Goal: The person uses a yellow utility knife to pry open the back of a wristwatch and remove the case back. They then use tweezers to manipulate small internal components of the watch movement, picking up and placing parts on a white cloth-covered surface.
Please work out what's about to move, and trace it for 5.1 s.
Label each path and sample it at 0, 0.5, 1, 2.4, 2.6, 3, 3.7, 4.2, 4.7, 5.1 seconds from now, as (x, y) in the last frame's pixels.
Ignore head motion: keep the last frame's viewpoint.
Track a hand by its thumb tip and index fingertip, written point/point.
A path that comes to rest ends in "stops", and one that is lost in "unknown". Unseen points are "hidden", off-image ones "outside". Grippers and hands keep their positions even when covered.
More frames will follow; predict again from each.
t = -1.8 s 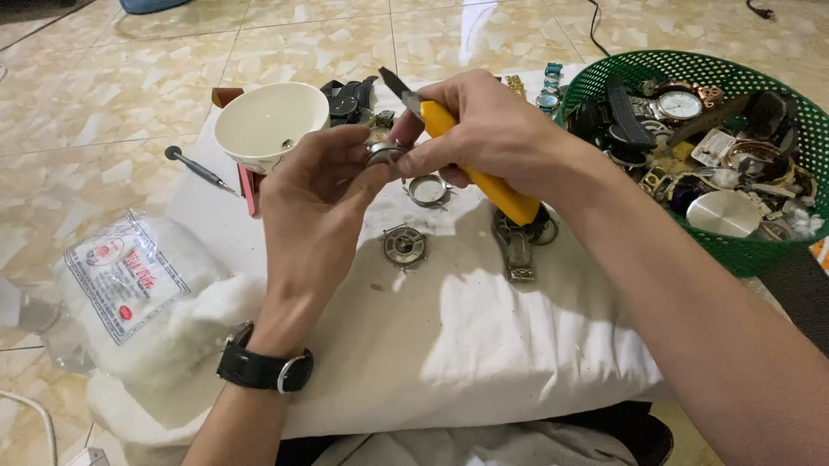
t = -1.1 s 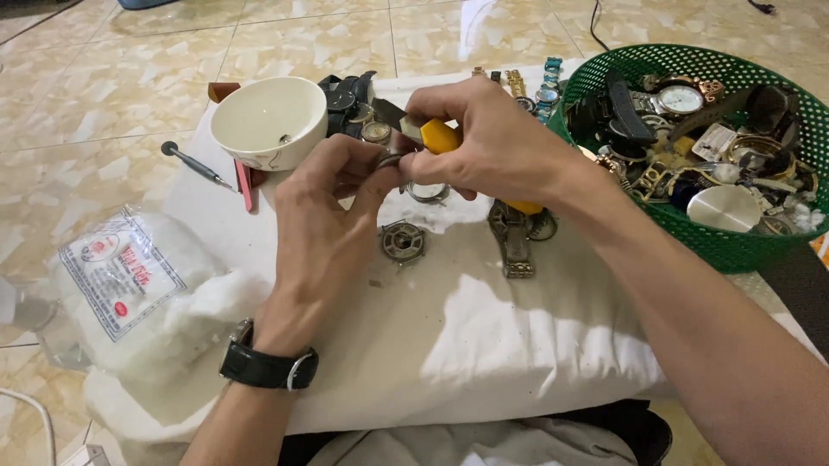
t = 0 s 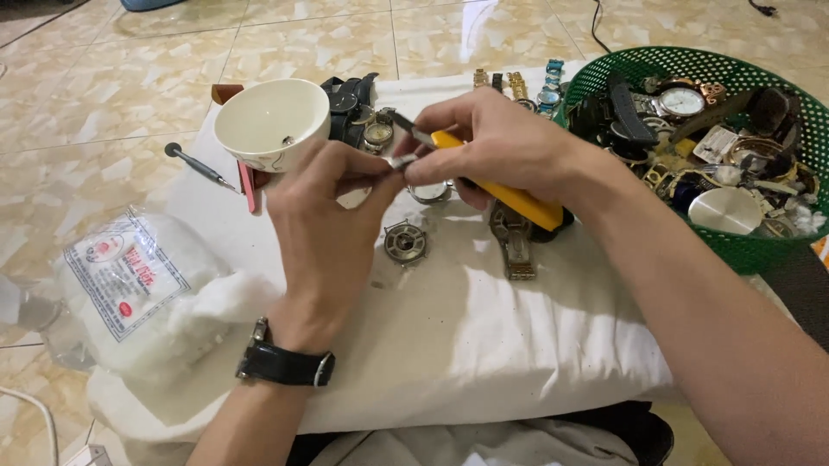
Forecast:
yellow utility knife: (487, 179) (493, 175) (496, 173) (504, 162) (506, 163) (499, 167) (544, 160) (556, 141) (579, 155) (567, 174)
strapless silver watch with white dial: (402, 163) (404, 172) (405, 166) (416, 144) (418, 144) (414, 153) (457, 119) (477, 82) (505, 122) (500, 140)
black-dial watch with metal bracelet: (514, 234) (514, 234) (514, 234) (514, 234) (514, 234) (514, 234) (514, 234) (509, 209) (470, 175) (462, 161)
left hand: (401, 181)/(383, 171) (419, 192)/(377, 133) (430, 190)/(393, 138) (382, 153)/(397, 155) (386, 159)/(392, 155) (382, 158)/(388, 169) (419, 171)/(414, 176) (523, 232)/(482, 222) (440, 176)/(485, 180) (429, 162)/(449, 168)
right hand: (415, 183)/(401, 166) (428, 170)/(398, 146) (413, 143)/(412, 152) (433, 114)/(430, 118) (433, 115)/(430, 119) (424, 132)/(432, 136) (476, 98)/(477, 104) (500, 59)/(494, 78) (513, 93)/(507, 103) (506, 115)/(516, 113)

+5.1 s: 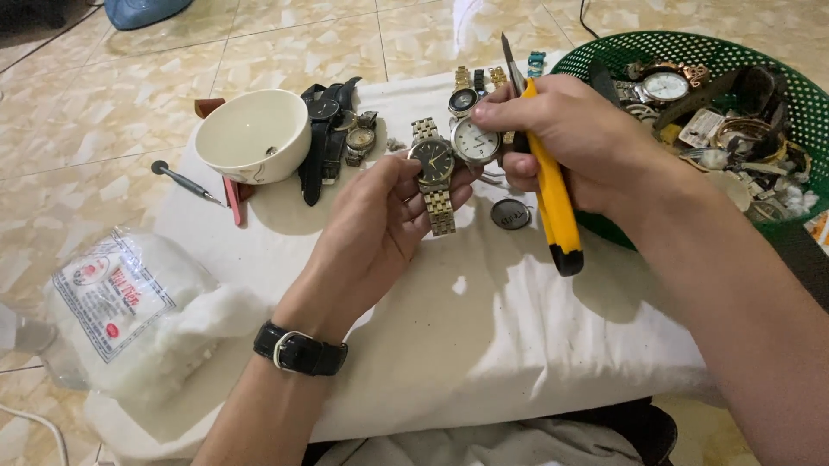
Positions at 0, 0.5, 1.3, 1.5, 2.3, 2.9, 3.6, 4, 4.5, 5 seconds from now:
yellow utility knife: (544, 168) (540, 164) (542, 164) (542, 164) (545, 162) (541, 168) (563, 158) (552, 160) (517, 182) (514, 184)
strapless silver watch with white dial: (475, 138) (475, 133) (477, 132) (478, 134) (478, 129) (457, 127) (483, 108) (464, 117) (414, 132) (409, 154)
black-dial watch with metal bracelet: (431, 162) (421, 151) (423, 152) (424, 153) (469, 198) (493, 193) (482, 204) (484, 199) (476, 244) (476, 244)
left hand: (405, 164)/(426, 169) (398, 159)/(421, 153) (399, 157)/(427, 152) (396, 156)/(424, 148) (471, 206)/(492, 214) (508, 225)/(489, 238) (479, 231)/(463, 216) (483, 210)/(460, 176) (393, 144)/(401, 125) (389, 142)/(402, 134)
right hand: (480, 113)/(490, 110) (483, 102)/(490, 104) (486, 101)/(489, 109) (485, 101)/(490, 109) (489, 101)/(499, 108) (481, 102)/(489, 119) (503, 82)/(496, 91) (491, 92)/(491, 101) (450, 146)/(450, 147) (439, 136)/(444, 146)

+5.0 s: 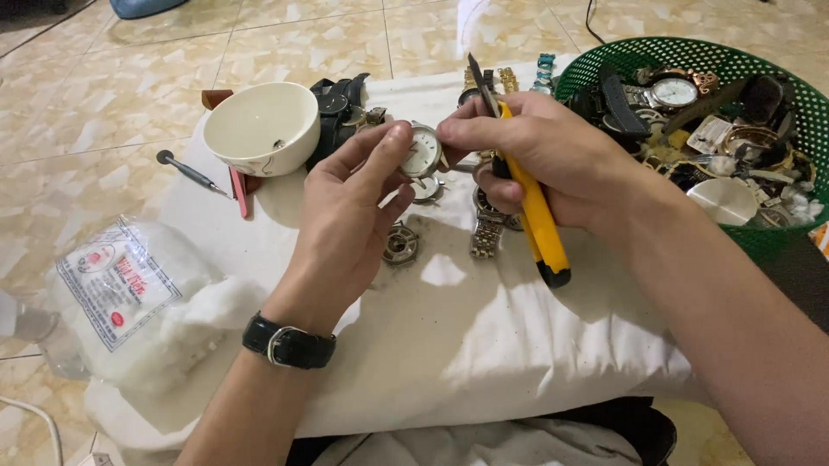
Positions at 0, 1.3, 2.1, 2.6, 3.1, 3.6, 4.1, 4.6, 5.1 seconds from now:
yellow utility knife: (522, 184) (471, 186) (467, 188) (473, 173) (535, 194) (509, 181) (501, 180) (510, 180) (515, 183)
strapless silver watch with white dial: (417, 150) (398, 144) (397, 142) (392, 147) (386, 137) (404, 149) (400, 141) (394, 144) (405, 153)
round steel case back: hidden (398, 143) (397, 141) (394, 137) (384, 133) (404, 146) (401, 138) (415, 145) (426, 134)
left hand: (397, 138)/(409, 130) (360, 132)/(390, 145) (360, 129)/(393, 134) (358, 128)/(407, 124) (375, 144)/(405, 137) (398, 157)/(408, 139) (402, 159)/(408, 113) (384, 149)/(400, 107) (375, 140)/(416, 133)
right hand: (448, 133)/(452, 143) (436, 192)/(410, 125) (430, 192)/(403, 114) (427, 174)/(388, 127) (441, 140)/(450, 123) (421, 141)/(424, 149) (418, 161)/(418, 124) (438, 134)/(434, 128) (440, 113)/(437, 132)

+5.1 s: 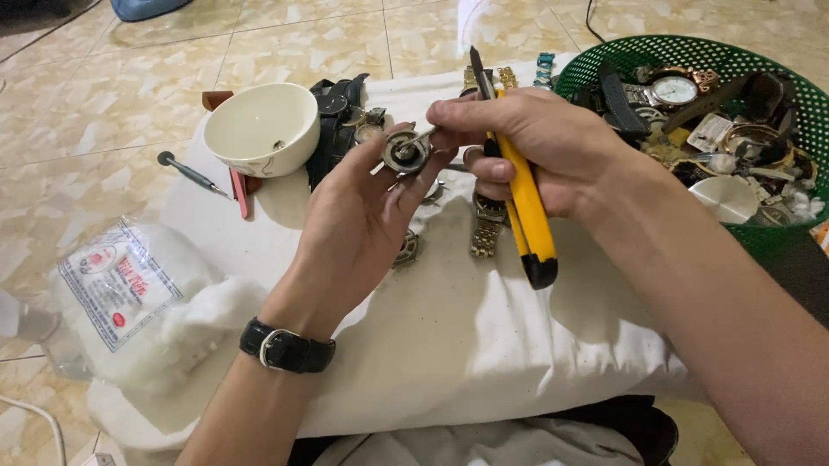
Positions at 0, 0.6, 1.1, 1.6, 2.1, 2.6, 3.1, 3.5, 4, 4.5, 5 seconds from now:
yellow utility knife: (517, 181) (518, 173) (514, 167) (508, 165) (505, 166) (503, 168) (505, 162) (493, 156) (502, 162) (503, 179) (501, 191)
strapless silver watch with white dial: (405, 151) (408, 155) (410, 161) (417, 159) (421, 160) (419, 158) (422, 160) (425, 165) (422, 160) stops
round steel case back: (426, 132) (415, 125) (411, 136) (412, 146) (417, 148) (416, 147) (421, 155) (424, 161) (421, 158) stops
left hand: (376, 139)/(416, 131) (383, 137)/(428, 133) (387, 146)/(426, 143) (381, 148)/(406, 150) (396, 147)/(421, 156) (397, 149)/(417, 157) (396, 145)/(419, 162) (405, 159)/(433, 153) (401, 156)/(423, 151) (398, 148)/(423, 166) (399, 152)/(417, 151)
right hand: (441, 111)/(438, 130) (444, 119)/(440, 119) (437, 124)/(433, 119) (429, 131)/(429, 131) (430, 136)/(435, 136) (432, 132)/(432, 133) (435, 142)/(433, 143) (428, 152)/(426, 154) (428, 149)/(440, 143) (429, 145)/(440, 140) (421, 140)/(430, 171)

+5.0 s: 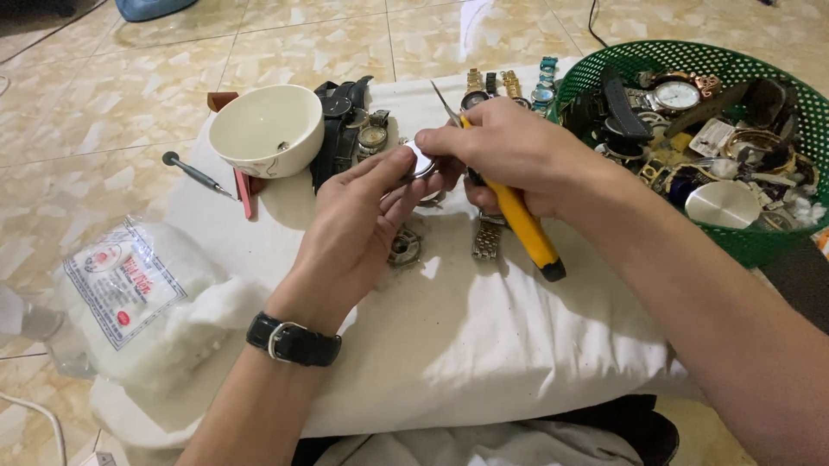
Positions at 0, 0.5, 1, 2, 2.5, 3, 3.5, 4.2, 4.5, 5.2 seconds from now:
yellow utility knife: (503, 194) (497, 198) (497, 202) (480, 182) (474, 195) (472, 194) (509, 189) (469, 226) stops
strapless silver watch with white dial: (420, 162) (418, 164) (420, 160) (394, 124) (398, 133) (402, 139) (376, 109) (390, 104) (384, 102) (390, 116)
round steel case back: (420, 159) (418, 162) (420, 159) (394, 124) (398, 133) (402, 139) (374, 111) (390, 109) (386, 107) hidden
left hand: (401, 154)/(419, 153) (391, 140)/(408, 165) (401, 133)/(423, 178) (371, 126)/(399, 152) (368, 113)/(403, 165) (381, 122)/(409, 165) (344, 110)/(397, 124) (387, 126)/(389, 111) (398, 128)/(372, 92) (389, 137)/(379, 101)
right hand: (423, 143)/(432, 173) (432, 147)/(434, 170) (424, 143)/(435, 180) (415, 113)/(422, 136) (408, 128)/(419, 153) (410, 128)/(422, 157) (423, 82)/(439, 139) (448, 87)/(424, 70) (405, 110)/(379, 97) (404, 128)/(381, 102)

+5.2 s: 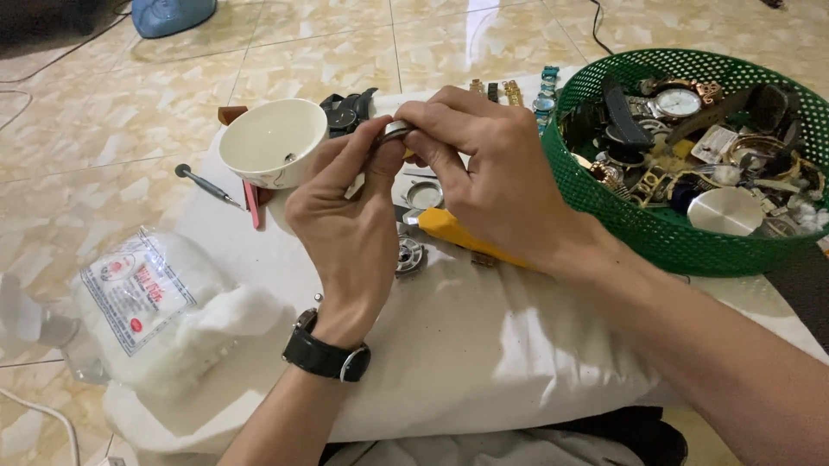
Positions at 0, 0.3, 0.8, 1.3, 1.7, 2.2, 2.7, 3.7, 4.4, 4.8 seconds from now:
strapless silver watch with white dial: (396, 129) (403, 133) (404, 131) (407, 126) (402, 113) (392, 120) (400, 116) (407, 122) (403, 121) (401, 114)
round steel case back: hidden hidden hidden (407, 129) (402, 117) (391, 124) (399, 118) (407, 122) (403, 115) (401, 110)
left hand: (396, 149)/(386, 115) (400, 151)/(392, 115) (402, 151)/(387, 117) (403, 147)/(393, 109) (394, 142)/(391, 104) (388, 146)/(382, 110) (393, 147)/(377, 100) (385, 135)/(378, 100) (366, 121)/(384, 106) (373, 124)/(381, 95)
right hand: (410, 141)/(388, 117) (415, 144)/(394, 118) (419, 141)/(399, 117) (418, 143)/(403, 107) (411, 142)/(405, 84) (411, 148)/(400, 112) (425, 137)/(414, 106) (424, 160)/(408, 95) (430, 134)/(398, 110) (422, 140)/(399, 97)

